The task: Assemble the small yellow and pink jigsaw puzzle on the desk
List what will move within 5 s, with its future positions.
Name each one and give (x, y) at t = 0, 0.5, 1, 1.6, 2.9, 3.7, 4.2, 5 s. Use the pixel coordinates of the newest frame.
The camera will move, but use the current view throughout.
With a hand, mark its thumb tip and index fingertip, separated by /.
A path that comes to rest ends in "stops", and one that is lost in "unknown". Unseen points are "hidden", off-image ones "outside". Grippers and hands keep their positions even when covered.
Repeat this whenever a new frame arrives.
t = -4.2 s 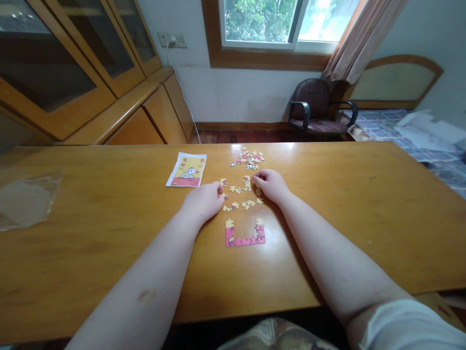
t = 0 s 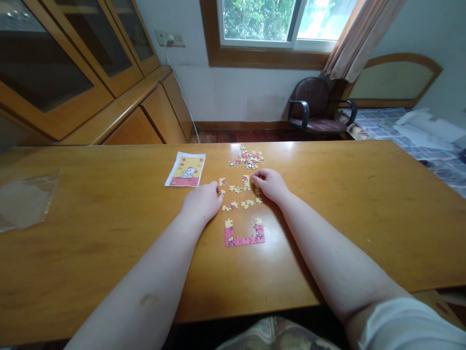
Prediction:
yellow puzzle piece with a pink patch: (222, 193) (226, 196) (230, 195) (258, 213) (258, 216) (255, 215) stops
left hand: (221, 195)/(218, 194) (222, 199)/(221, 198) (226, 200)/(228, 199) (255, 213)/(258, 215) (260, 226)/(259, 216) (258, 227)/(257, 215) (236, 229)/(231, 215) (245, 207)/(249, 203)

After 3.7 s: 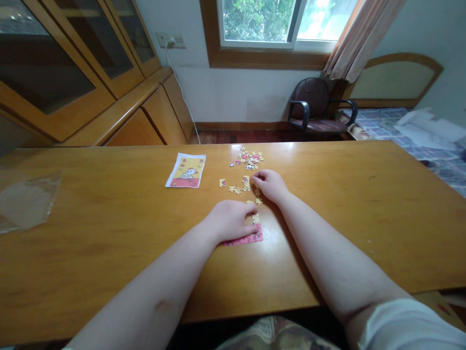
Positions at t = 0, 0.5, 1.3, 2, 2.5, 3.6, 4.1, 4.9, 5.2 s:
yellow puzzle edge piece: (258, 193) (258, 193) (258, 193) (258, 192) (260, 190) (262, 192) (243, 172) (229, 175) (228, 176)
left hand: (258, 228)/(257, 216) (236, 230)/(231, 216) (245, 208)/(249, 204) (219, 181)/(220, 181) (218, 177)/(218, 179) (220, 174)/(221, 174) (227, 173)/(227, 176) (228, 176)/(226, 179) (226, 172)/(225, 178)
right hand: (253, 179)/(253, 183) (253, 179)/(253, 183) (254, 179)/(253, 182) (262, 191)/(257, 192) (266, 190)/(258, 189) (264, 192)/(264, 192) (244, 174)/(243, 174) (231, 177)/(229, 177) (231, 178)/(228, 177)

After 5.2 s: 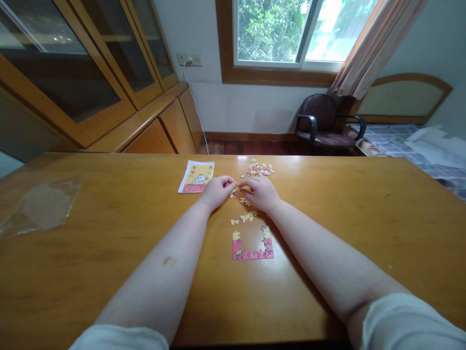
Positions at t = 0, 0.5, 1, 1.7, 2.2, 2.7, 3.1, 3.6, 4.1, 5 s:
small yellow puzzle piece: (248, 202) (248, 202) (248, 202) (248, 202) (248, 202) (248, 202) (248, 202) (248, 202) (245, 203) (234, 213)
left hand: (237, 184)/(235, 189) (229, 185)/(229, 186) (232, 190)/(229, 191) (233, 190)/(229, 192) (233, 189)/(229, 191) (242, 202)/(242, 198) (236, 193)/(235, 193) (237, 193)/(237, 193) (246, 208)/(247, 208) (236, 184)/(231, 193)
right hand: (241, 189)/(239, 188) (243, 189)/(236, 189) (238, 192)/(235, 193) (239, 192)/(234, 195) (242, 192)/(236, 194) (255, 174)/(251, 175) stops

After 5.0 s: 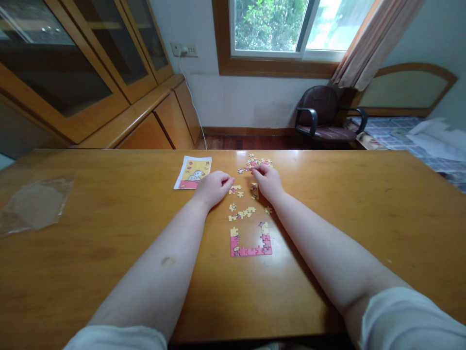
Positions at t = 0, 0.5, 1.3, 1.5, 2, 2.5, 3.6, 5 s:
small yellow puzzle piece: (232, 218) (232, 219) (232, 198) (234, 200) hidden hidden hidden hidden
yellow puzzle piece with a red spot: (241, 214) (241, 214) (241, 214) (241, 214) (238, 214) (236, 212) (231, 202) (233, 205)
right hand: (253, 170)/(249, 171) (235, 221)/(232, 221) (235, 197)/(232, 198) (236, 199)/(232, 200) (238, 216)/(239, 210) (246, 223)/(242, 222) (232, 201)/(229, 202) (240, 201)/(239, 203)

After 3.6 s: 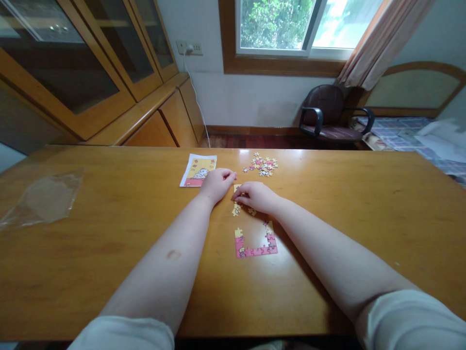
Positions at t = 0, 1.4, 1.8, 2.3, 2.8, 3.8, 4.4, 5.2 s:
small yellow puzzle piece: (256, 208) (256, 208) (257, 206) (254, 203) (257, 181) (253, 184) (253, 186) hidden
left hand: (235, 174)/(235, 181) (234, 174)/(235, 181) (235, 174)/(234, 181) (235, 174)/(235, 181) (238, 180)/(237, 182) (243, 186)/(246, 181) (241, 186)/(243, 185) (239, 185)/(242, 185)
right hand: (237, 199)/(233, 200) (245, 199)/(244, 202) (258, 205)/(254, 204) (259, 211)/(255, 210) (258, 181)/(255, 181) (256, 179)/(253, 181) (255, 184)/(254, 185) (249, 196)/(247, 194)

